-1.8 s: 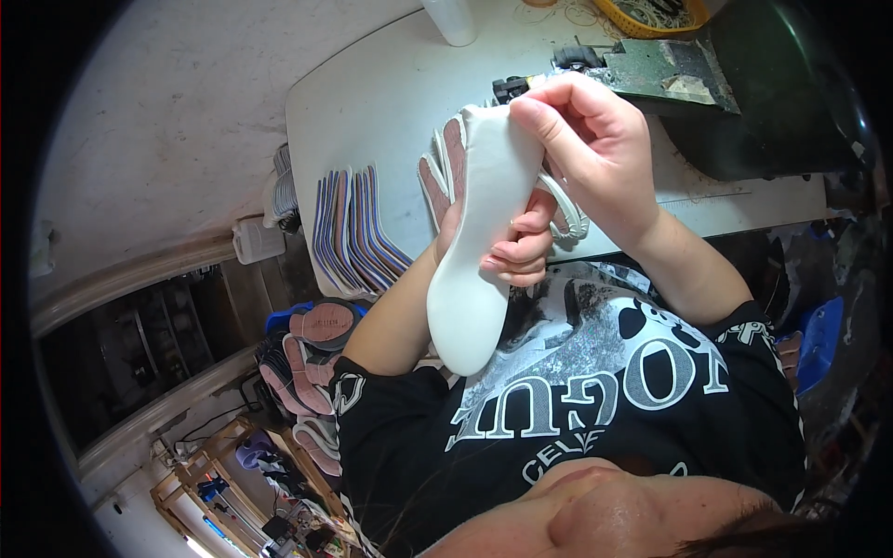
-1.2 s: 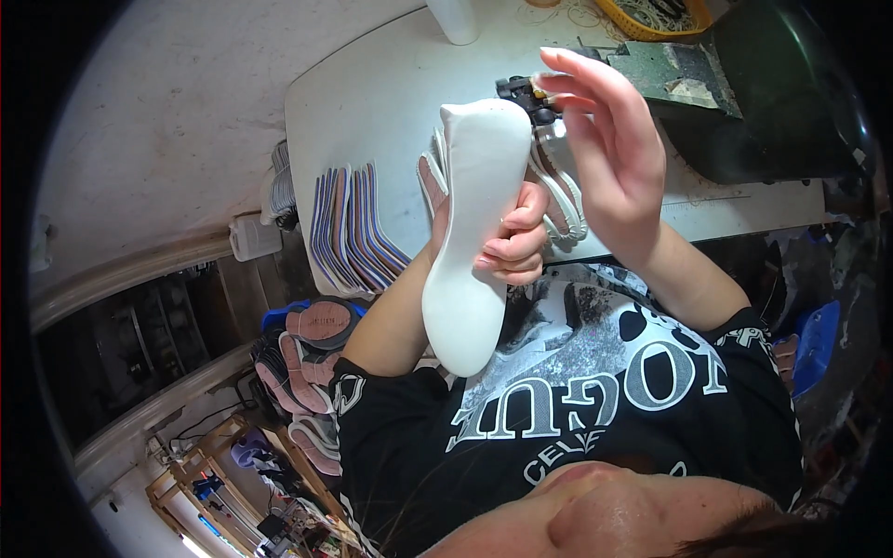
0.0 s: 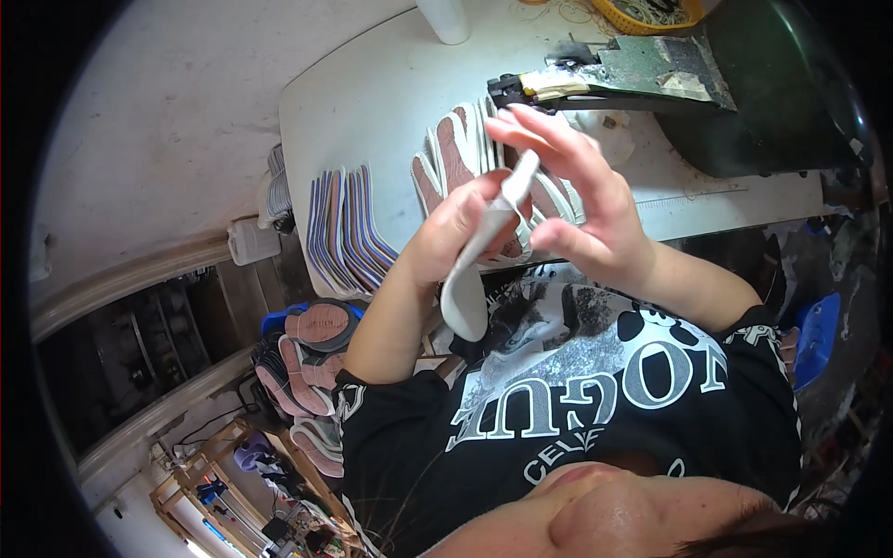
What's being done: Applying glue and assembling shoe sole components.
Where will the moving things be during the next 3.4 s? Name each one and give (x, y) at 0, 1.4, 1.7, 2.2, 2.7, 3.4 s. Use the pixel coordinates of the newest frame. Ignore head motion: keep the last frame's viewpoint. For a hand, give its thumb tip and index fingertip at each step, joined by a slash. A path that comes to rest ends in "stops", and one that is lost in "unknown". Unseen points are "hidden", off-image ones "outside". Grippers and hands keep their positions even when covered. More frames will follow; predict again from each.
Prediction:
white insole with pink underside: (481, 237) (520, 245) (522, 241) (516, 237) (521, 228) (502, 208)
left hand: (463, 189)/(531, 201) (507, 250)/(513, 209) (509, 249)/(509, 214) (509, 252)/(461, 241) (516, 241)/(466, 235) (494, 189)/(496, 156)
right hand: (536, 249)/(522, 120) (562, 211)/(494, 182) (553, 215)/(492, 176) (576, 202)/(574, 194) (555, 174)/(564, 198) (567, 163)/(532, 168)

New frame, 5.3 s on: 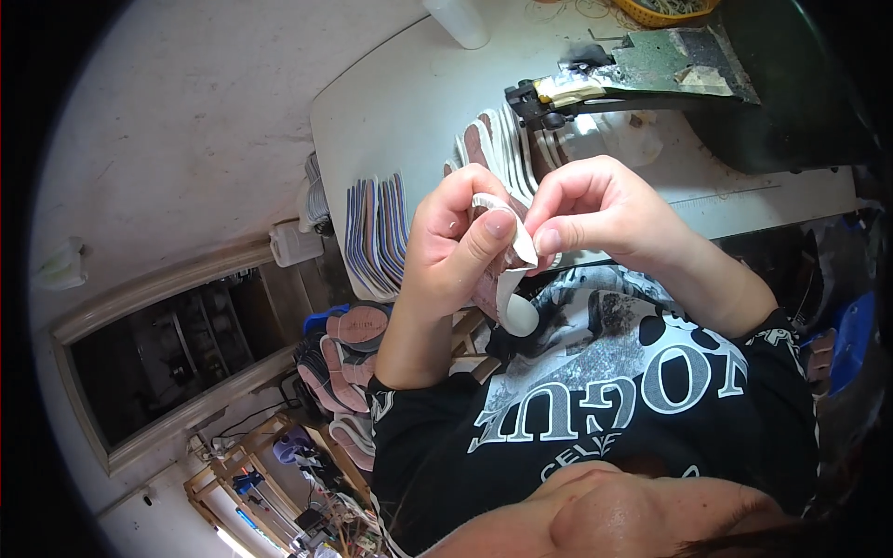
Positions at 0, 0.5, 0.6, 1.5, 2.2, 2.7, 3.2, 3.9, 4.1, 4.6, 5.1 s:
white insole with pink underside: (505, 258) (497, 271) (497, 269) (501, 268) (503, 252) (503, 250) (491, 246) (490, 247) (482, 236) (446, 254) (470, 244)
left hand: (502, 213)/(503, 215) (514, 226)/(499, 225) (513, 219)/(496, 220) (509, 219)/(498, 206) (511, 190)/(497, 190) (507, 187)/(489, 187) (484, 173)/(471, 177) (469, 155)/(468, 169) (443, 153)/(468, 159) (453, 161)/(495, 175) (490, 162)/(523, 155)
right hand: (538, 244)/(530, 239) (532, 257)/(513, 240) (535, 250)/(519, 239) (541, 250)/(525, 231) (542, 219)/(529, 210) (538, 230)/(529, 220) (520, 228)/(511, 209) (502, 229)/(531, 224) (494, 220)/(527, 222) (479, 234)/(478, 229) (510, 159)/(518, 229)

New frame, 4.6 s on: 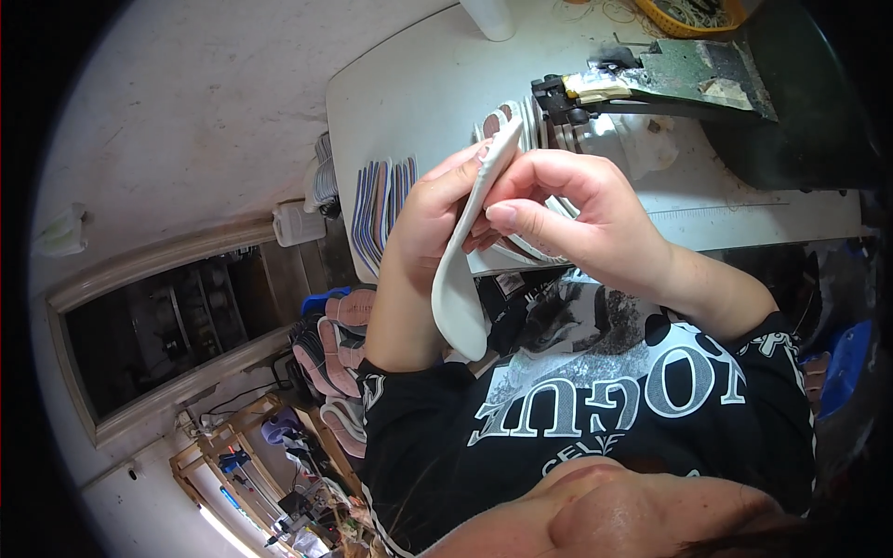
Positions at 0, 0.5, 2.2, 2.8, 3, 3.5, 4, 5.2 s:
white insole with pink underside: (463, 237) (488, 228) (605, 172) (523, 194) (532, 198) (521, 155) (505, 126) (527, 183)
left hand: (476, 145)/(516, 163) (515, 149)/(545, 147) (578, 71)/(564, 102) (506, 112)/(530, 125) (532, 126)/(551, 138) (562, 85)/(564, 100) (569, 73)/(569, 88) (450, 59)/(469, 67)
right hand: (501, 218)/(499, 213) (538, 146)/(539, 217) (638, 187)/(618, 194) (538, 279)/(549, 287) (533, 279)/(553, 290) (526, 188)/(520, 218) (577, 99)/(544, 120) (560, 223)/(554, 220)

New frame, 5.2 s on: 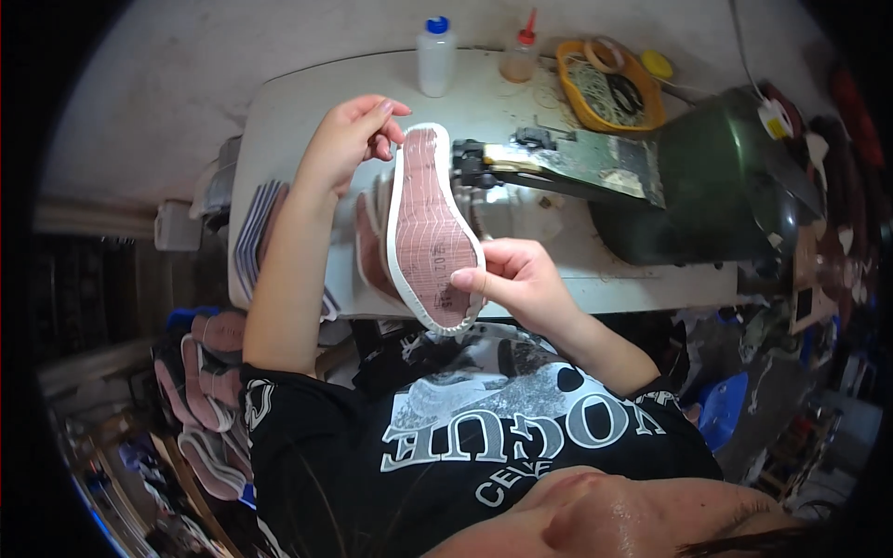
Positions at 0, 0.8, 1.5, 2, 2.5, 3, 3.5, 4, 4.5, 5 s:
white insole with pink underside: (430, 230) (340, 232) stops
left hand: (396, 101)/(407, 113) (477, 301)/(463, 177) (458, 253)/(449, 126) (377, 141)/(370, 83) (385, 191)/(397, 136) (398, 217)/(384, 200) (404, 223)/(365, 188) (389, 212)/(345, 139) (393, 236)/(340, 155) (386, 239)/(302, 134)
right hand: (453, 271)/(446, 268) (467, 95)/(426, 87) (482, 56)/(433, 46) (402, 76)/(386, 83) (421, 51)/(415, 45) (388, 242)/(384, 190) (407, 202)/(406, 204) (378, 210)/(373, 217) (356, 244)/(374, 257) (364, 237)/(350, 224)

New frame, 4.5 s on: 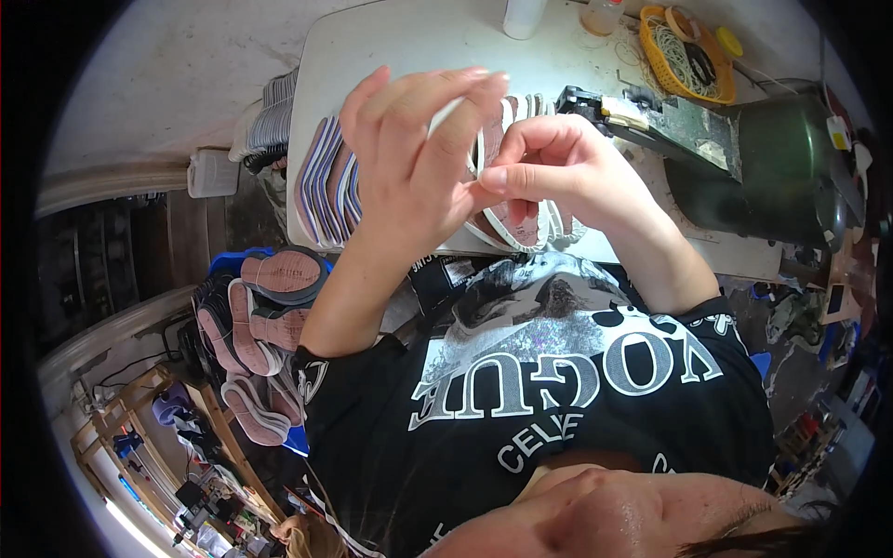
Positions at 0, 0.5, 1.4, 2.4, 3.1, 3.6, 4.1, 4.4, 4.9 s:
left hand: (531, 174)/(497, 84) (523, 176)/(461, 55) (509, 169)/(447, 43) (540, 233)/(416, 36) (493, 300)/(427, 45) (444, 164)/(464, 70) (385, 304)/(445, 82) (530, 337)/(575, 172) (512, 328)/(509, 208)
right hand: (496, 178)/(504, 194) (500, 172)/(480, 157) (521, 148)/(519, 176) (463, 161)/(475, 179) (477, 153)/(476, 178) (468, 132)/(467, 108) (452, 165)/(446, 78) (569, 21)/(438, 42) (526, 106)/(494, 108)

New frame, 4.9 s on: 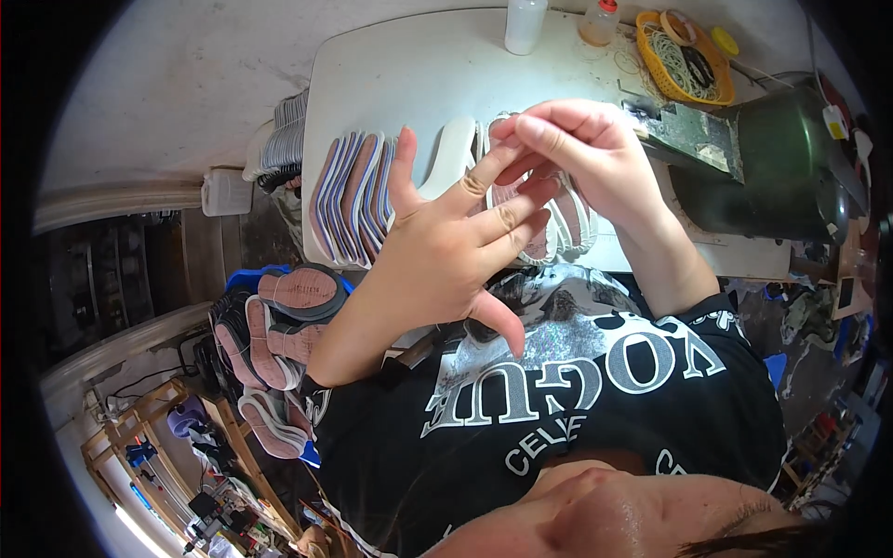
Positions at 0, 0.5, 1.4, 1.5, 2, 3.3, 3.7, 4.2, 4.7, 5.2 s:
white insole with pink underside: (446, 165) (446, 165) (446, 165) (446, 165) (446, 165) (446, 165) (446, 165) (446, 165) (446, 165) (438, 188)
left hand: (525, 338)/(518, 223) (503, 313)/(493, 213) (340, 108)/(375, 79) (335, 110)/(368, 84) (430, 121)/(407, 81) (507, 180)/(503, 175) (484, 172)/(487, 192) (383, 228)/(378, 235) (360, 250)/(345, 231) (425, 221)/(402, 189)
right hand: (528, 125)/(499, 128) (542, 147)/(517, 150) (397, 188)/(370, 120) (392, 207)/(365, 124) (462, 108)/(410, 118) (517, 181)/(525, 171) (568, 148)/(565, 181) (580, 123)/(595, 182) (615, 213)/(595, 167) (598, 242)/(587, 228)

